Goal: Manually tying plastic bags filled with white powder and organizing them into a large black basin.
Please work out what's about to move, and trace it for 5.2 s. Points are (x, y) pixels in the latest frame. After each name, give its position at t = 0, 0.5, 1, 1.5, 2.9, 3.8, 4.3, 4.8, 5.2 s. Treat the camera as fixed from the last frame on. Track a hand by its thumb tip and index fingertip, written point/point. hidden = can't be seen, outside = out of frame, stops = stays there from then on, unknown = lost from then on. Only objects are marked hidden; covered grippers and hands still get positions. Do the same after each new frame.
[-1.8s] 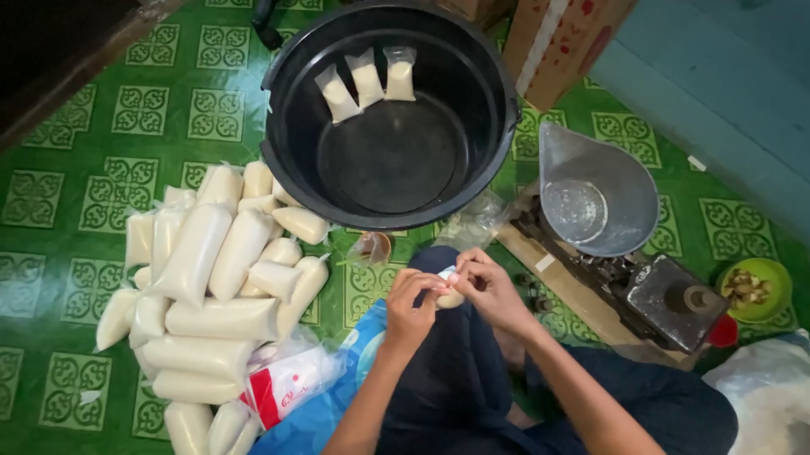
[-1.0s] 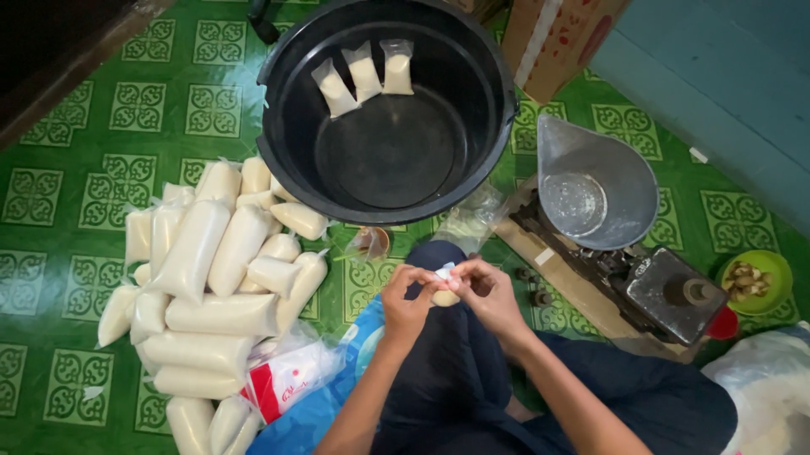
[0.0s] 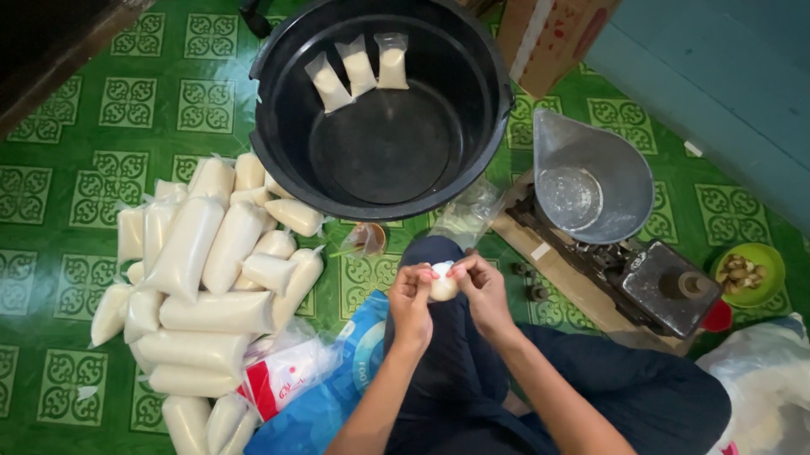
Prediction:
left hand: (426, 269)/(428, 278) (426, 270)/(421, 278) (444, 289)/(439, 257) (440, 280)/(440, 278) (448, 276)/(444, 279) (444, 277)/(428, 255) (445, 285)/(427, 251) (446, 284)/(426, 269) (445, 279)/(450, 268)
right hand: (455, 267)/(453, 274) (461, 262)/(459, 271) (455, 264)/(453, 265) (447, 278)/(447, 273) (446, 273)/(443, 267) (454, 271)/(451, 268) (461, 269)/(448, 283) (446, 281)/(454, 284) (443, 284)/(451, 289)

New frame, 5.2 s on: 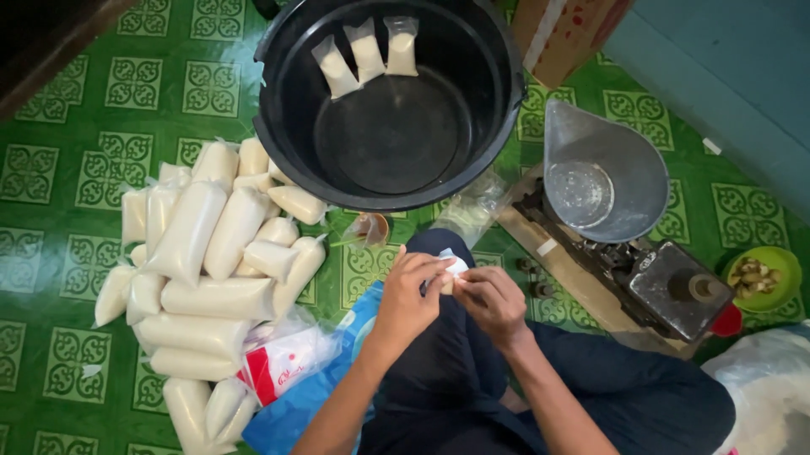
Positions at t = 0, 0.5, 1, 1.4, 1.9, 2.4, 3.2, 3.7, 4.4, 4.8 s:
small plastic bag of white powder: (451, 272) (449, 275) (443, 271) (445, 273) (451, 273) (455, 279) (445, 299) (494, 436) (371, 451) (334, 320)
left hand: (450, 274)/(456, 263) (446, 269)/(443, 272) (433, 257)/(434, 259) (445, 267)/(436, 265) (446, 263)/(444, 265) (453, 278)/(456, 264) (342, 315)/(371, 296) (346, 362)/(349, 354) (364, 340)/(345, 329) (368, 337)/(345, 324)
right hand: (449, 280)/(456, 285) (455, 275)/(463, 280) (454, 276)/(455, 280) (446, 277)/(453, 278) (459, 272)/(457, 280) (455, 291)/(473, 264) (463, 303)/(462, 286) (532, 400)/(487, 380) (392, 435)/(376, 414) (349, 295)/(326, 283)

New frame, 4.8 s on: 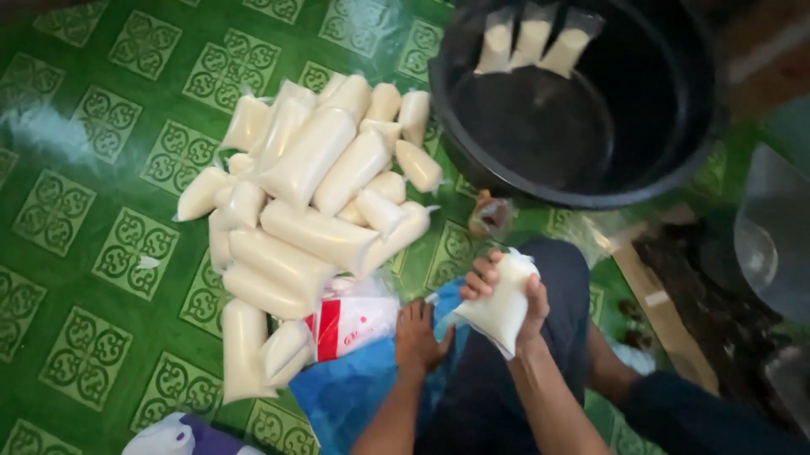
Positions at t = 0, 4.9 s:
small plastic bag of white powder: (495, 44) (592, 139)
left hand: (454, 328)/(431, 307) outside
right hand: (538, 279)/(498, 258) (636, 129)/(629, 133)

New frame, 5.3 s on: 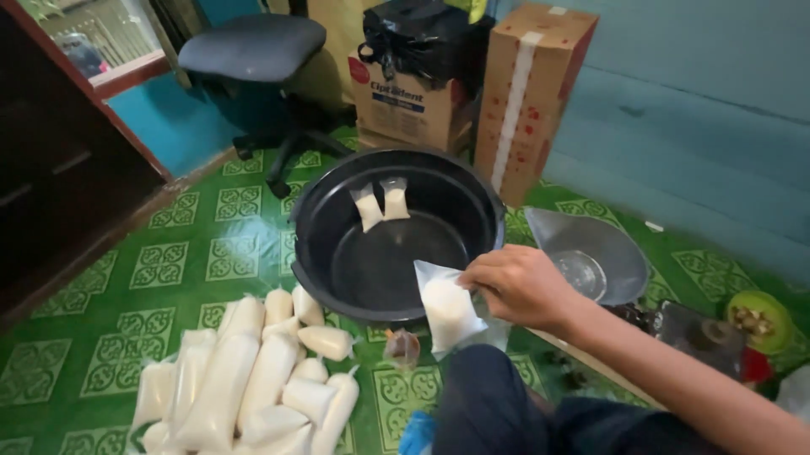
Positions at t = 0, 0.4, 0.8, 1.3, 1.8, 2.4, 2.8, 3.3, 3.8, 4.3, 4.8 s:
small plastic bag of white powder: (448, 310) (503, 358) (556, 389) (555, 396) (545, 415) (526, 432) (518, 427) (523, 426) (523, 420) (515, 406) (516, 406)
right hand: (478, 284)/(462, 286) (519, 330)/(508, 335) (587, 360)/(576, 374) (602, 390)/(581, 395) (592, 431)/(567, 404) (575, 436)/(550, 421) (566, 437)/(559, 427) (566, 421)/(556, 417) (567, 419)/(546, 388) (546, 423)/(555, 407) (547, 432)/(552, 414)

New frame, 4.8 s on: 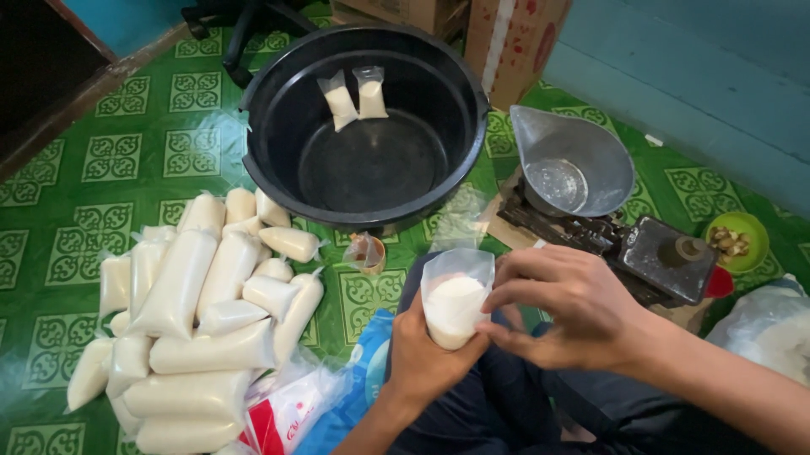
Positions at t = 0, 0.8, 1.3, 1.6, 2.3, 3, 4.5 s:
small plastic bag of white powder: (456, 303) (449, 308) (451, 317) (455, 318) (447, 313) (448, 327) (468, 316)
left hand: (489, 325)/(455, 277) (488, 331)/(444, 282) (485, 338)/(454, 287) (489, 339)/(454, 290) (487, 337)/(446, 292) (485, 358)/(457, 304) (495, 338)/(475, 314)
right hand: (479, 328)/(489, 312) (490, 338)/(496, 324) (471, 349)/(482, 318) (467, 337)/(479, 323) (493, 371)/(505, 370) (566, 315)/(522, 314) (505, 305)/(488, 265)

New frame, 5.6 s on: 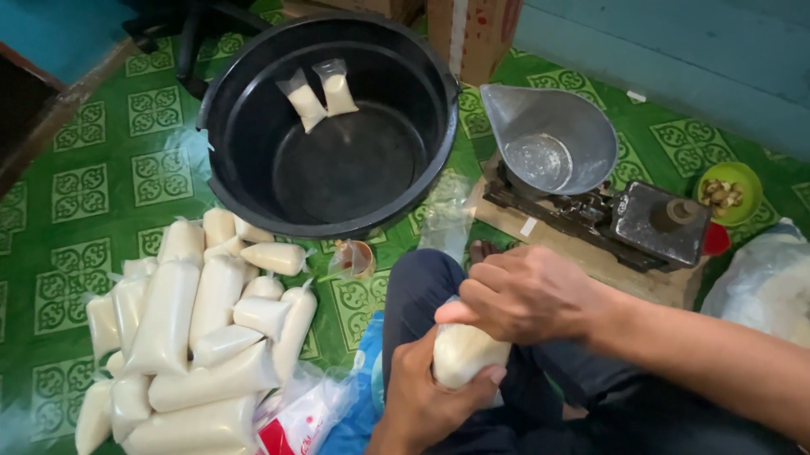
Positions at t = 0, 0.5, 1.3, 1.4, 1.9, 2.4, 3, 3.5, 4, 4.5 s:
small plastic bag of white powder: (467, 353) (462, 385) (470, 317) (469, 317) (481, 331) (488, 344) (486, 338) (479, 311) (474, 305) (469, 346)
left hand: (498, 372)/(473, 335) (489, 410)/(471, 371) (495, 335)/(473, 311) (493, 333)/(472, 313) (504, 345)/(485, 317) (511, 361)/(487, 342) (508, 355)/(486, 321) (495, 326)/(477, 312) (505, 336)/(460, 279) (471, 395)/(493, 303)
right hand: (441, 319)/(495, 308) (457, 365)/(505, 333) (521, 260)/(487, 268) (521, 266)/(484, 268) (498, 290)/(485, 282) (488, 310)/(490, 312) (490, 302)/(473, 293) (475, 333)/(477, 314) (489, 307)/(492, 321) (503, 319)/(497, 343)

